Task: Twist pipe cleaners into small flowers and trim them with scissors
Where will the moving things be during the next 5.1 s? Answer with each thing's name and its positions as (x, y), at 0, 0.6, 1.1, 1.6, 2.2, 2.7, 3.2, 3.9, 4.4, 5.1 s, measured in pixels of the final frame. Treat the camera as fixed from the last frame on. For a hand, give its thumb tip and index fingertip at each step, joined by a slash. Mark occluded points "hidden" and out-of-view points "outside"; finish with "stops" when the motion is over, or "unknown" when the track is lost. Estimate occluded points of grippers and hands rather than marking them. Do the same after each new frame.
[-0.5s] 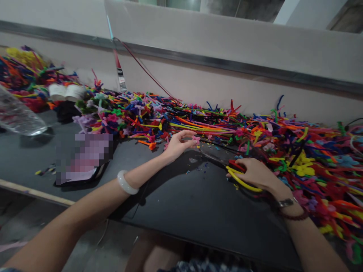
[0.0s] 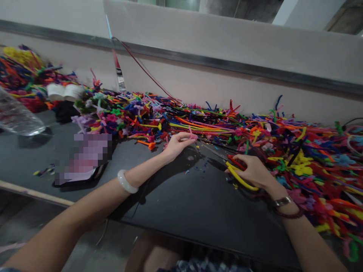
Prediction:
small pink pipe cleaner flower: (193, 137) (198, 141) (198, 141) (198, 141) (198, 142) (198, 143) (198, 143) (198, 142) (196, 141) (198, 145)
right hand: (229, 169)/(231, 164) (228, 169)/(232, 166) (228, 169)/(233, 166) (229, 168)/(232, 167) (229, 169)/(233, 165) (228, 172)/(232, 169) (227, 172)/(232, 170) (229, 169)/(235, 167) (230, 173)/(234, 174) (229, 177)/(232, 178)

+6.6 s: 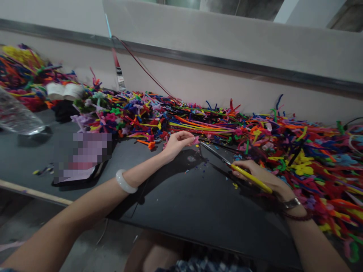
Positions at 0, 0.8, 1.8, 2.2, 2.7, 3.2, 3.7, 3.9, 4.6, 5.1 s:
scissors with red and yellow handles: (233, 165) (231, 168) (232, 163) (230, 165) (230, 164) (226, 163) (225, 162) stops
left hand: (196, 138)/(195, 138) (198, 141)/(197, 140) (196, 139)/(195, 139) (197, 140)/(196, 140) (197, 140)/(196, 139) (197, 142)/(195, 138) (199, 144)/(197, 140) stops
right hand: (231, 174)/(238, 176) (229, 176)/(239, 178) (230, 171)/(233, 168) (228, 173)/(232, 170) (229, 169)/(232, 171) (225, 169)/(230, 165) (225, 168)/(230, 161) (225, 168)/(230, 161) (226, 167)/(230, 161) (227, 166)/(232, 159)

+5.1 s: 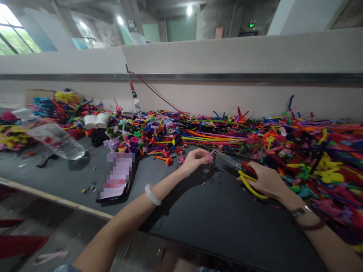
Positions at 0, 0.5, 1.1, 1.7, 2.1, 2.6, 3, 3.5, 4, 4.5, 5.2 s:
scissors with red and yellow handles: (240, 169) (242, 169) (240, 173) (239, 173) (240, 173) (240, 173) (240, 173) (240, 172) (240, 172) (244, 175) (247, 178)
right hand: (242, 176)/(246, 168) (241, 177)/(246, 168) (240, 180)/(244, 172) (239, 182)/(244, 175) (240, 181)/(244, 175) (240, 182)/(246, 177) (240, 181)/(245, 177) (240, 180)/(247, 176) (240, 180)/(246, 175) (244, 182)/(250, 184) (247, 187)/(253, 189)

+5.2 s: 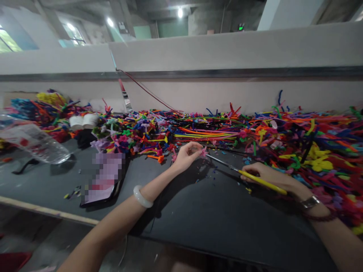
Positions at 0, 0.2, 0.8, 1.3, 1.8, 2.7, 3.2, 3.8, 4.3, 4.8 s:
scissors with red and yellow handles: (240, 172) (239, 172) (239, 172) (239, 172) (239, 165) (237, 166) (238, 161) (236, 163) (235, 162) (234, 165)
small pink pipe cleaner flower: (204, 153) (203, 153) (202, 153) (202, 153) (201, 149) (204, 150) (201, 149) (198, 146) (199, 147) (202, 147)
right hand: (241, 180)/(248, 182) (240, 179)/(246, 182) (239, 180)/(246, 183) (239, 180)/(246, 183) (239, 172)/(241, 168) (237, 174)/(239, 165) (239, 167)/(243, 159) (237, 168)/(242, 160) (236, 169)/(242, 160) (236, 171)/(238, 162)

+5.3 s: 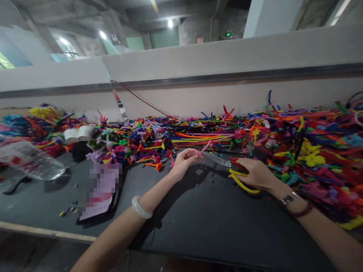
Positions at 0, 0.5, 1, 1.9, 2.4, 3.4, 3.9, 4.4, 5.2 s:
small pink pipe cleaner flower: (201, 153) (200, 154) (197, 153) (198, 154) (197, 154) (201, 156) (174, 164) stops
left hand: (199, 156)/(199, 154) (198, 155)/(199, 152) (197, 154)/(196, 148) (198, 155)/(198, 150) (196, 155)/(197, 152) (202, 160)/(205, 156) (171, 140)/(170, 138) (179, 140)/(182, 139) (168, 91)/(175, 94)

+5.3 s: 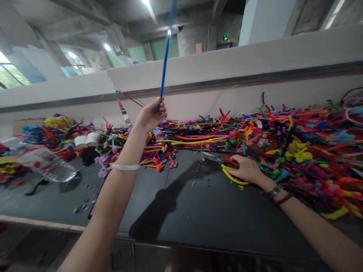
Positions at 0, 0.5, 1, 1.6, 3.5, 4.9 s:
long blue pipe cleaner: (166, 54) (185, 109) (208, 123) (187, 150) (196, 200) (205, 206)
left hand: (162, 104)/(170, 109) (168, 116)/(173, 120) (187, 140)/(189, 142) (198, 155)/(200, 157) (206, 167)/(206, 169) (205, 169)/(202, 165)
right hand: (227, 168)/(230, 162) (227, 168)/(230, 162) (227, 167)/(231, 161) (213, 154)/(208, 159) (225, 155)/(223, 161) (205, 168)/(202, 166)

